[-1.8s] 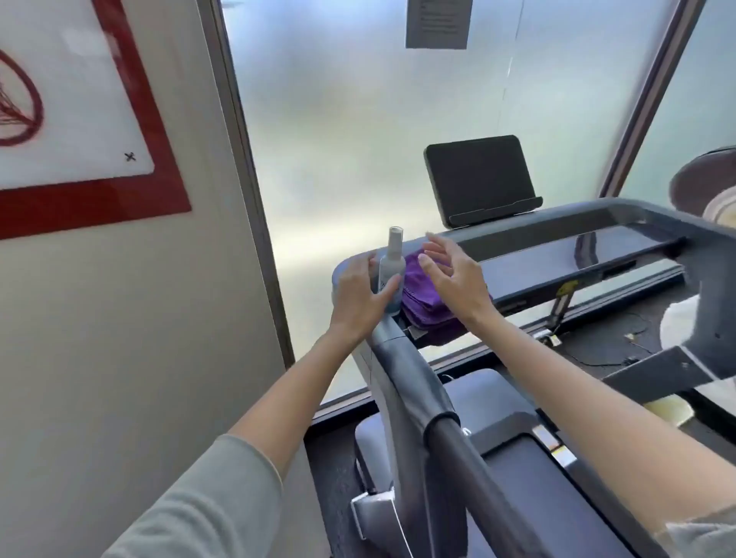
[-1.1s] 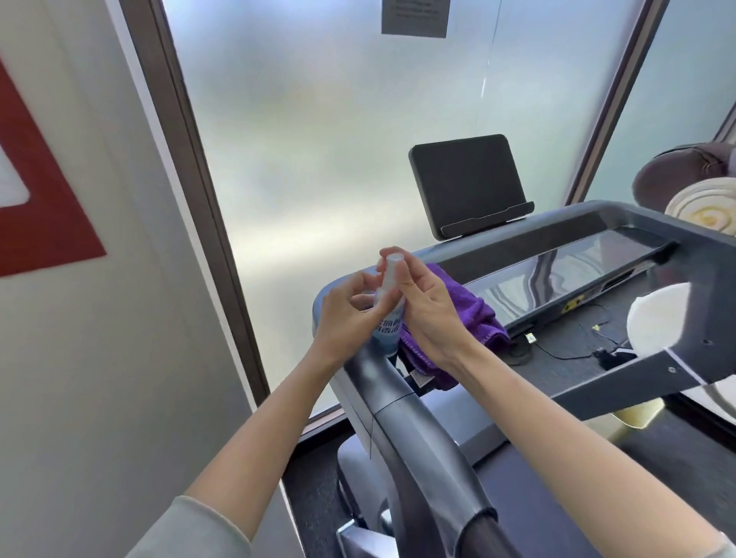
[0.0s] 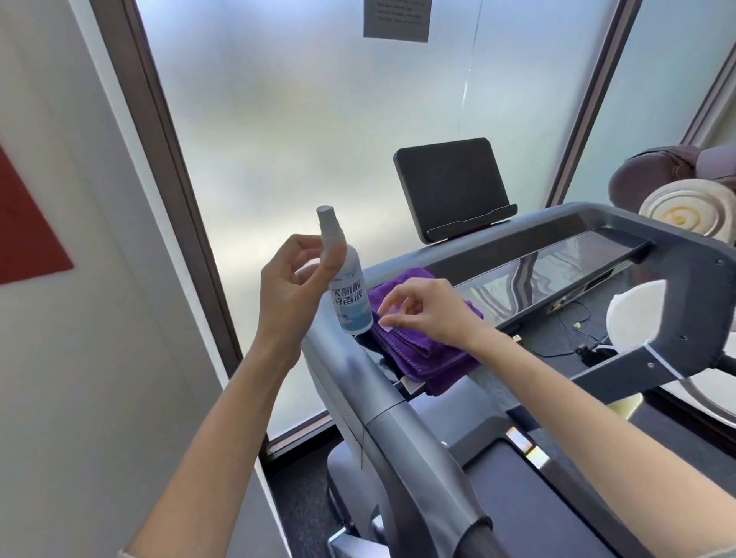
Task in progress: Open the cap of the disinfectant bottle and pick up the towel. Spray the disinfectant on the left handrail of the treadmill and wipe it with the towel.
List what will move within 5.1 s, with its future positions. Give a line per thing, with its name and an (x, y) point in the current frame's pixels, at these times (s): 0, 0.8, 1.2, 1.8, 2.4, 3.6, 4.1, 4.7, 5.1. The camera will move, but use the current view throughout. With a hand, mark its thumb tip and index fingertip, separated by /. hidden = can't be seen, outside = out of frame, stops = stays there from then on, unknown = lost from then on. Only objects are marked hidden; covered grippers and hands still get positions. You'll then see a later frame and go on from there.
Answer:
white and blue spray bottle: (347, 282) (368, 292) (425, 299) (447, 305) (453, 291) (492, 300) (530, 305) (664, 505) outside
purple towel: (423, 337) (423, 337) (423, 337) (423, 337) (423, 337) (428, 314) (418, 274) (469, 555) outside
small clear bottle cap: (385, 326) (376, 349) (376, 349) (376, 349) (376, 349) (376, 349) (376, 349) hidden hidden
left hand: (340, 242)/(335, 251) (370, 255)/(367, 257) (437, 295)/(415, 270) (477, 317)/(446, 285) (464, 289)/(445, 259) (438, 293)/(421, 290) (443, 228)/(413, 232) (503, 482)/(439, 427) outside
right hand: (379, 322)/(383, 314) (389, 248)/(386, 219) (429, 239)/(425, 221) (471, 232)/(465, 238) (441, 269)/(464, 197) (469, 284)/(493, 224) (488, 288)/(519, 206) (608, 475)/(635, 360) outside/(728, 474)

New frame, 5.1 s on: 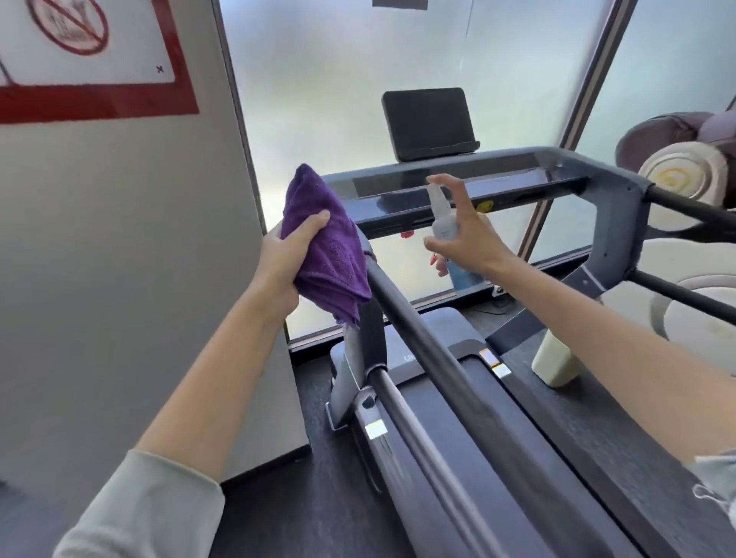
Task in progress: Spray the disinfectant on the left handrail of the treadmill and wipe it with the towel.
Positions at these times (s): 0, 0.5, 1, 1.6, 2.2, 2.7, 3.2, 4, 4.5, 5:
white and blue spray bottle: (451, 239) (465, 280) (441, 279) (466, 291) (505, 320) (555, 380) (576, 397) (637, 459) (622, 443) (588, 439)
purple towel: (328, 247) (400, 333) (391, 338) (400, 348) (428, 385) (455, 429) (501, 473) outside outside (640, 520)
left hand: (330, 210)/(320, 214) (371, 292)/(363, 291) (361, 299)/(355, 296) (373, 307)/(364, 304) (390, 334)/(380, 328) (408, 364)/(397, 359) (439, 392)/(423, 383) (486, 452)/(465, 440) (526, 473)/(471, 438) (542, 440)/(525, 416)
right hand: (428, 239)/(430, 181) (447, 285)/(433, 238) (435, 281)/(414, 245) (461, 292)/(436, 245) (496, 317)/(481, 274) (536, 377)/(526, 330) (553, 391)/(549, 346) (599, 447)/(603, 407) (579, 429)/(591, 381) (547, 426)/(559, 382)

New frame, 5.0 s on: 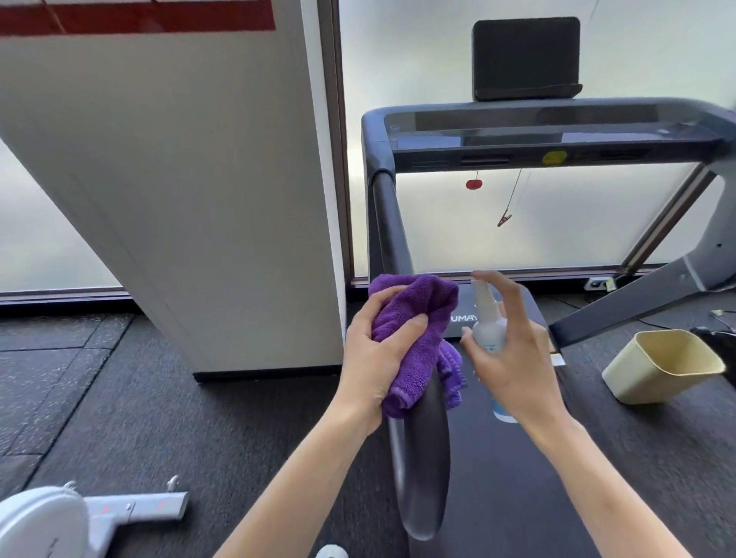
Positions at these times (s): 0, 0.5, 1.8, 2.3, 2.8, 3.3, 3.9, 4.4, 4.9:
white and blue spray bottle: (492, 343) (470, 289) (497, 259) (463, 248) (457, 240) (476, 270) (460, 257) (475, 268) (501, 297)
purple towel: (419, 337) (399, 252) (392, 234) (394, 222) (392, 211) (403, 286) (391, 218) (394, 231) (420, 355)
left hand: (428, 315)/(418, 290) (409, 232)/(398, 215) (421, 199)/(395, 181) (415, 196)/(364, 197) (410, 203)/(362, 194) (432, 263)/(382, 263) (412, 196)/(372, 198) (418, 223)/(374, 214) (453, 345)/(395, 301)
right hand: (468, 330)/(472, 280) (449, 280)/(452, 232) (471, 252)/(480, 196) (445, 244)/(450, 195) (442, 231)/(444, 181) (455, 263)/(461, 208) (445, 248)/(449, 200) (459, 259)/(468, 207) (477, 287)/(489, 231)

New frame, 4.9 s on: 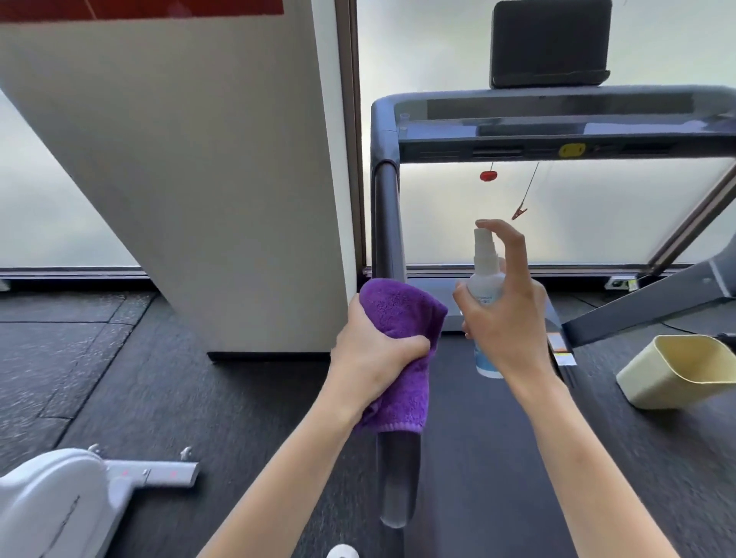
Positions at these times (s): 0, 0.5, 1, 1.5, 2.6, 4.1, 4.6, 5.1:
white and blue spray bottle: (486, 297) (468, 274) (476, 261) (484, 298) (481, 507) (500, 554) (514, 548) (516, 532)
purple towel: (401, 351) (395, 284) (391, 203) (392, 255) (398, 409) (395, 491) (397, 475) (401, 447)
left hand: (432, 343)/(383, 295) (424, 262)/(395, 257) (411, 184)/(376, 185) (417, 243)/(390, 242) (425, 386)/(408, 363) (426, 501)/(387, 425) (436, 489)/(380, 408) (428, 411)/(406, 378)
right hand: (464, 285)/(476, 229) (454, 266)/(461, 214) (460, 254)/(466, 201) (465, 290)/(473, 230) (452, 466)/(470, 416) (474, 509)/(496, 462) (488, 501)/(512, 454) (486, 487)/(514, 443)

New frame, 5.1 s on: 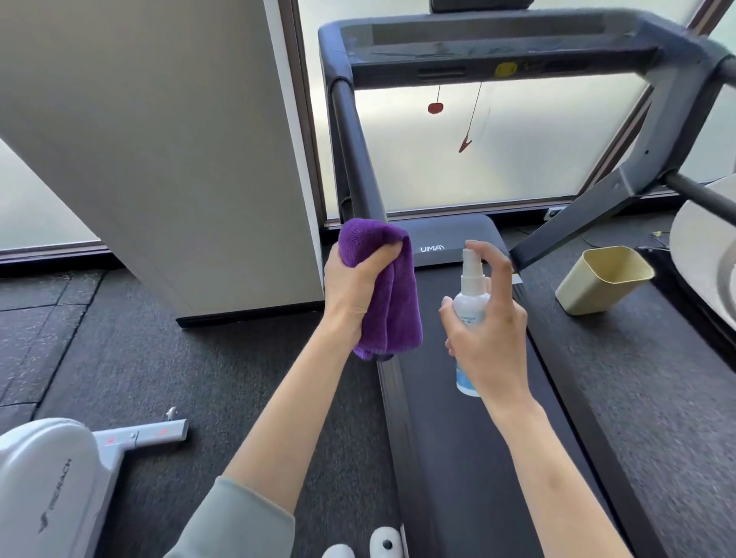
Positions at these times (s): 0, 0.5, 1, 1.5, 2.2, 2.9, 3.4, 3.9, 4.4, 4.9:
white and blue spray bottle: (471, 316) (471, 286) (442, 217) (405, 157) (410, 176) (461, 262) (460, 299) (365, 285) (290, 284) (300, 239)
purple towel: (383, 288) (381, 284) (369, 202) (354, 134) (356, 141) (380, 252) (380, 310) (293, 288) (231, 258) (264, 211)
left hand: (401, 247)/(381, 241) (386, 244)/(389, 252) (376, 163)/(377, 178) (359, 103)/(359, 111) (368, 113)/(362, 122) (396, 211)/(393, 225) (409, 303)/(365, 268) (299, 257)/(304, 239) (239, 229)/(247, 221) (277, 192)/(286, 187)
right hand: (449, 300)/(466, 250) (447, 276)/(460, 224) (421, 213)/(431, 159) (395, 157)/(396, 107) (396, 172)/(400, 121) (438, 248)/(455, 196) (438, 286)/(451, 234) (350, 263)/(365, 208) (293, 270)/(306, 229) (303, 224)/(322, 198)

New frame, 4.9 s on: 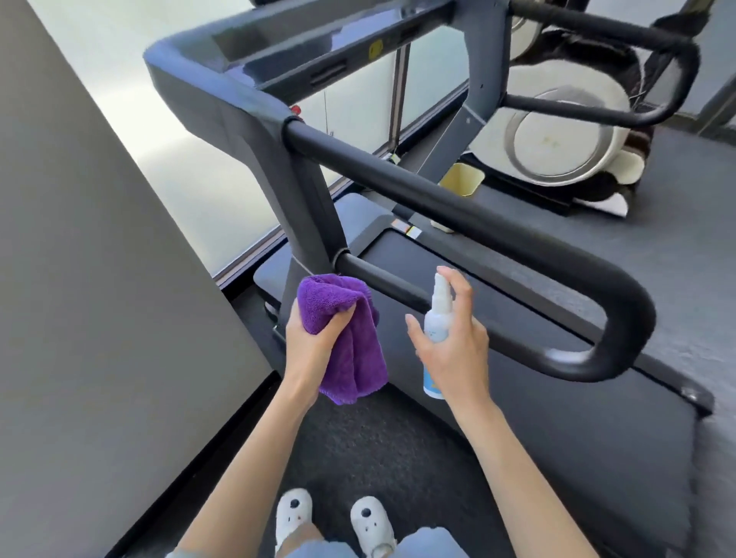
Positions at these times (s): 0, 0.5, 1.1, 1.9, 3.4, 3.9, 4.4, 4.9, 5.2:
white and blue spray bottle: (438, 333) (391, 338) (398, 326) (443, 362) (505, 397) (468, 352) (469, 360) (462, 348) (466, 358)
purple towel: (344, 335) (298, 308) (301, 300) (335, 324) (361, 340) (346, 258) (378, 282) (376, 283) (390, 288)
left hand: (357, 302)/(335, 287) (312, 282)/(315, 270) (317, 277)/(313, 263) (350, 298)/(350, 285) (379, 318)/(376, 300) (369, 265)/(341, 227) (433, 296)/(407, 275) (403, 272)/(391, 266) (435, 280)/(414, 285)
right hand: (406, 314)/(436, 272) (391, 327)/(411, 286) (394, 315)/(414, 279) (432, 344)/(465, 306) (502, 383)/(534, 345) (464, 342)/(491, 300) (465, 350)/(487, 310) (454, 337)/(479, 296) (460, 345)/(485, 307)

